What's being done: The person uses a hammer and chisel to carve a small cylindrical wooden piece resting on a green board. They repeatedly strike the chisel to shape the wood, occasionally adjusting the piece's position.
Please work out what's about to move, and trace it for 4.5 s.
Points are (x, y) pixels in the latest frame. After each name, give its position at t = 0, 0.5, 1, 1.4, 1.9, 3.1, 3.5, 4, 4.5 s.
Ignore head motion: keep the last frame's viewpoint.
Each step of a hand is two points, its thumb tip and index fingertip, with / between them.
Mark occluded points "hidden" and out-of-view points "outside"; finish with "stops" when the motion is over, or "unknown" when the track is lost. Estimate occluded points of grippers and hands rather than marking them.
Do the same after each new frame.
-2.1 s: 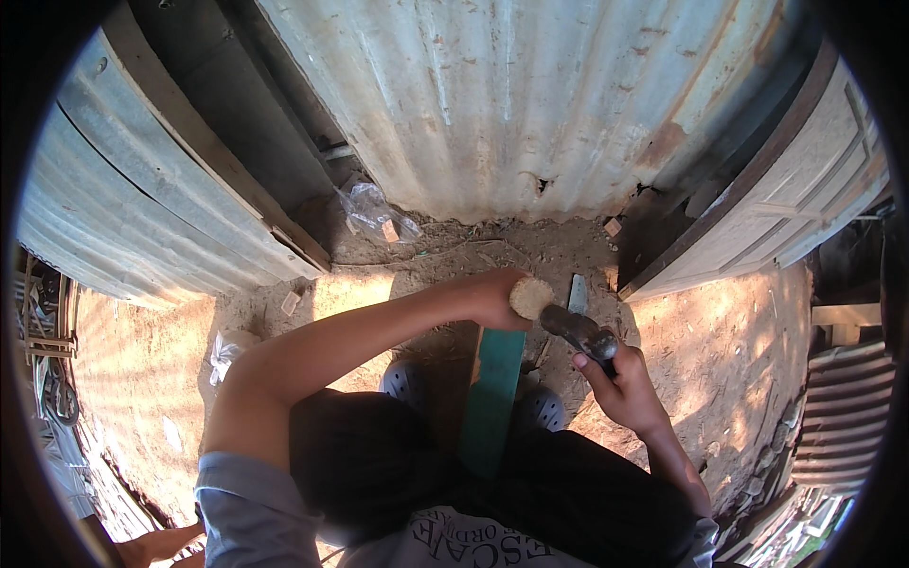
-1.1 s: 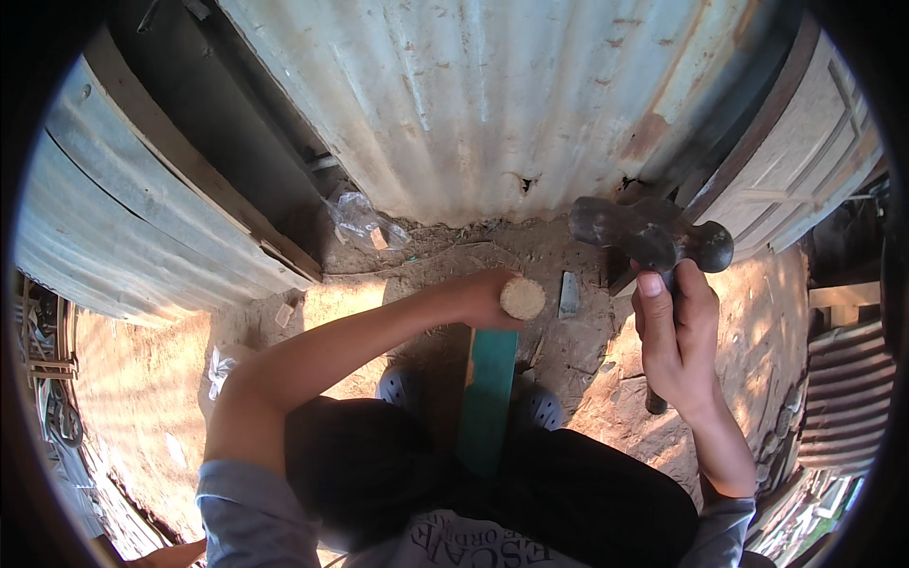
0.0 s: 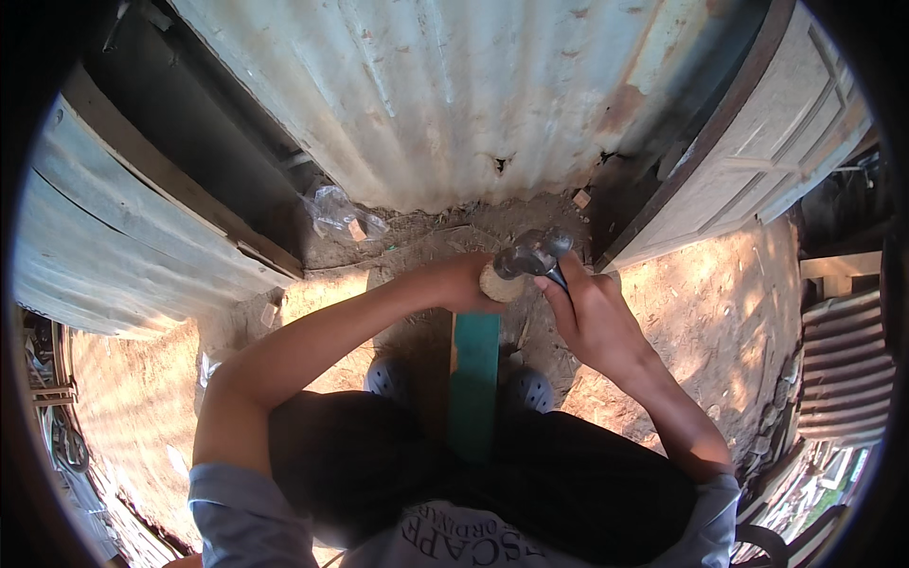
ball-peen hammer with black handle: (538, 256) (529, 272) (528, 283) (527, 286) (527, 287) (661, 255) (648, 272) (507, 403) (587, 407)
chisel with wooden handle: (498, 283) (492, 291) (486, 288) (484, 289) (485, 288) (496, 258) (507, 355) (471, 365) (471, 369)
left hand: (503, 309)/(505, 284) (500, 322)/(507, 287) (507, 330)/(499, 266) (510, 331)/(501, 266) (505, 329)/(502, 271) (505, 290)/(507, 276) (507, 378)/(517, 355) (468, 407)/(488, 392) (474, 401)/(480, 396)
right hand: (549, 284)/(561, 263) (534, 303)/(553, 281) (528, 313)/(544, 287) (524, 318)/(541, 290) (522, 321)/(541, 292) (645, 274)/(638, 277) (626, 296)/(618, 298) (533, 414)/(529, 397) (513, 486)/(520, 484)

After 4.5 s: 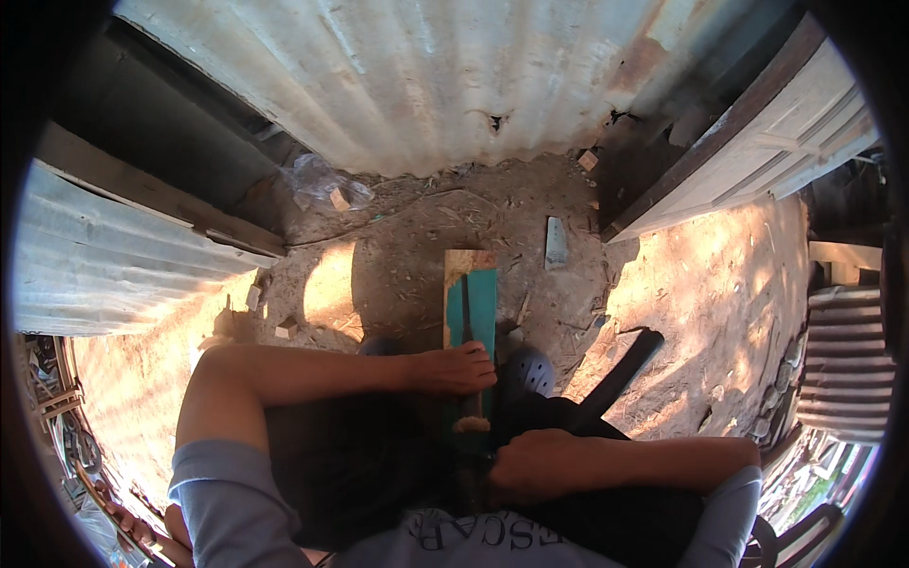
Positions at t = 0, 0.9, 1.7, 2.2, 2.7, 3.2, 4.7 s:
ball-peen hammer with black handle: (594, 403) (590, 402) (595, 412) (590, 408) (597, 400) (603, 408) (612, 414)
right hand: (511, 486)/(518, 482) (503, 473)/(509, 469) (501, 471)/(507, 466) (509, 468)/(510, 465) (512, 467)/(525, 463) (521, 475)/(529, 470) (524, 469)/(528, 468)

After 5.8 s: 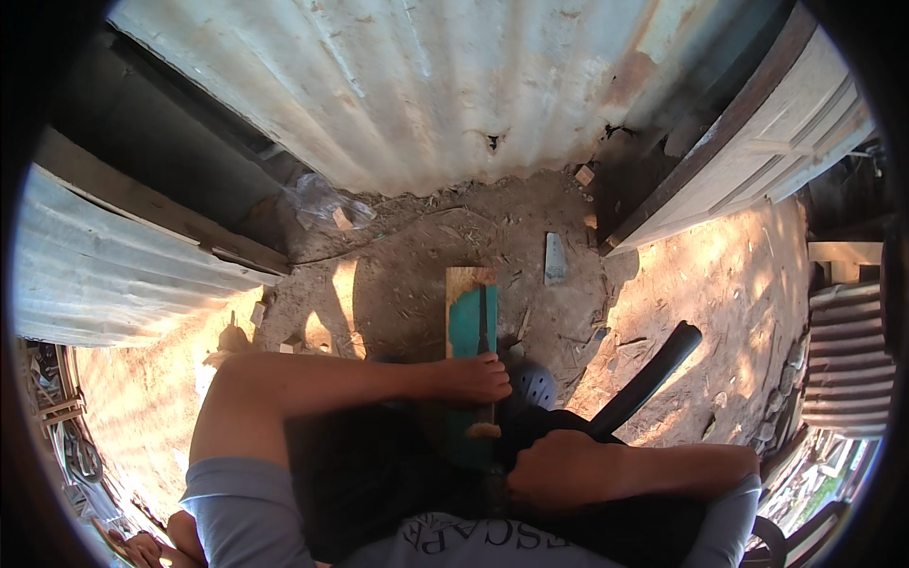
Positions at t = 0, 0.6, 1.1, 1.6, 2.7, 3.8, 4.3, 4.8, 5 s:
right hand: (531, 492)/(533, 485) (527, 481)/(534, 475) (530, 488)/(536, 479) (529, 489)/(535, 479) (519, 498)/(518, 483) (522, 502)/(522, 495) (517, 501)/(517, 493) (520, 497)/(519, 484) (524, 490)/(521, 478)

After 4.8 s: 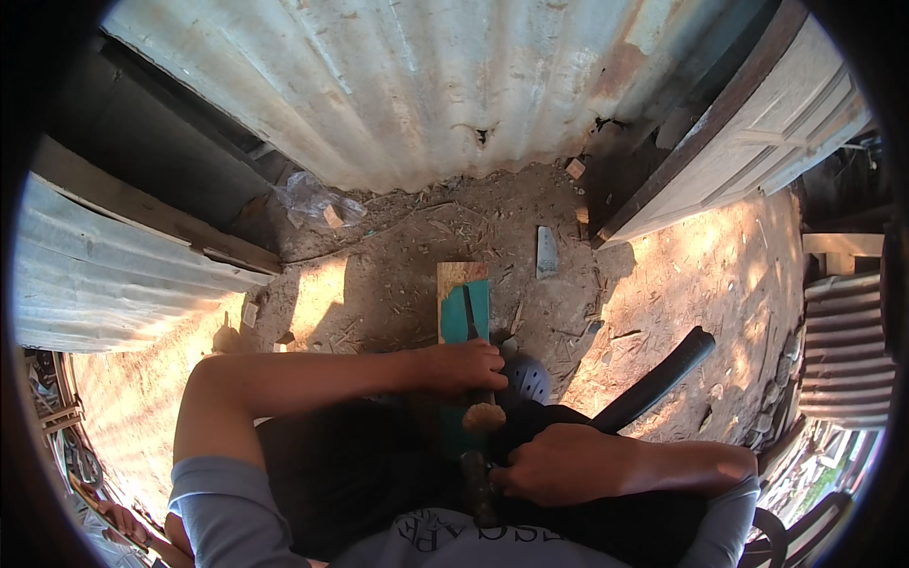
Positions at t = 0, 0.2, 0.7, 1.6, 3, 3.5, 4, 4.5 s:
ball-peen hammer with black handle: (614, 416) (618, 414) (622, 420) (596, 410) (594, 411) (589, 406) (600, 409) (608, 411)
right hand: (515, 491)/(514, 479) (519, 485)/(515, 473) (530, 488)/(520, 479) (519, 491)/(524, 489) (518, 489)/(525, 483) (521, 481)/(526, 477) (523, 481)/(528, 477) (524, 482)/(534, 478)

